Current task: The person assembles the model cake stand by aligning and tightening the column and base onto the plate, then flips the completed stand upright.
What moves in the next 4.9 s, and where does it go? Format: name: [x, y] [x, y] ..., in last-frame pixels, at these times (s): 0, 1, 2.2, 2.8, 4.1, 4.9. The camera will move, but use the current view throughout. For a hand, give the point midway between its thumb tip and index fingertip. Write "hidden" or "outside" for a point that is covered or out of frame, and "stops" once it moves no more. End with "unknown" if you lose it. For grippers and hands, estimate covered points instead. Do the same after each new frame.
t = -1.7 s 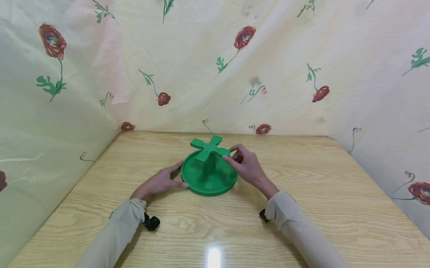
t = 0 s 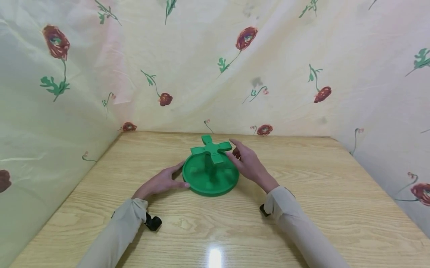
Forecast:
right hand: [234, 147] [237, 153] [229, 164] [234, 149] [232, 157] [227, 163]

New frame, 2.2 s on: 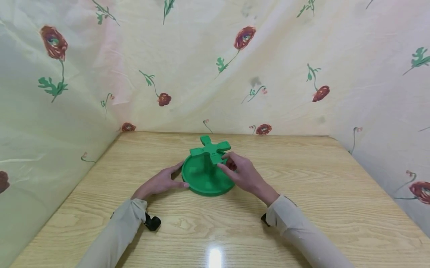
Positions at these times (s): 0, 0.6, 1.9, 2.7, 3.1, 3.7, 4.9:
right hand: [228, 164] [233, 149] [231, 157] [226, 163] [234, 152] [232, 146] [233, 151]

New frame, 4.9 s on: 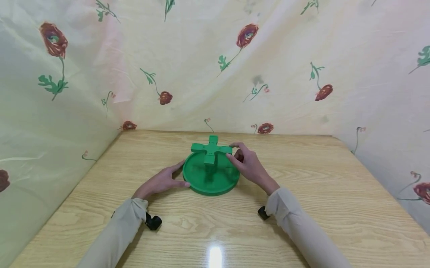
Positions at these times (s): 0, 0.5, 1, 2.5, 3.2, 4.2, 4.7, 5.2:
right hand: [235, 151] [234, 157] [233, 161] [235, 148] [236, 155] [235, 158] stops

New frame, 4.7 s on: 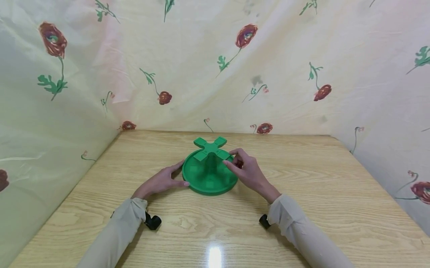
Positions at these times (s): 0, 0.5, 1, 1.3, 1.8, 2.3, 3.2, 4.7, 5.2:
round green plate with column: [210, 173] [210, 173] [210, 173] [210, 173] [210, 173] [211, 173] [210, 172] [222, 158] [224, 160]
right hand: [234, 159] [233, 159] [236, 158] [247, 158] [244, 170] [241, 171] [239, 171] [256, 150] [255, 152]

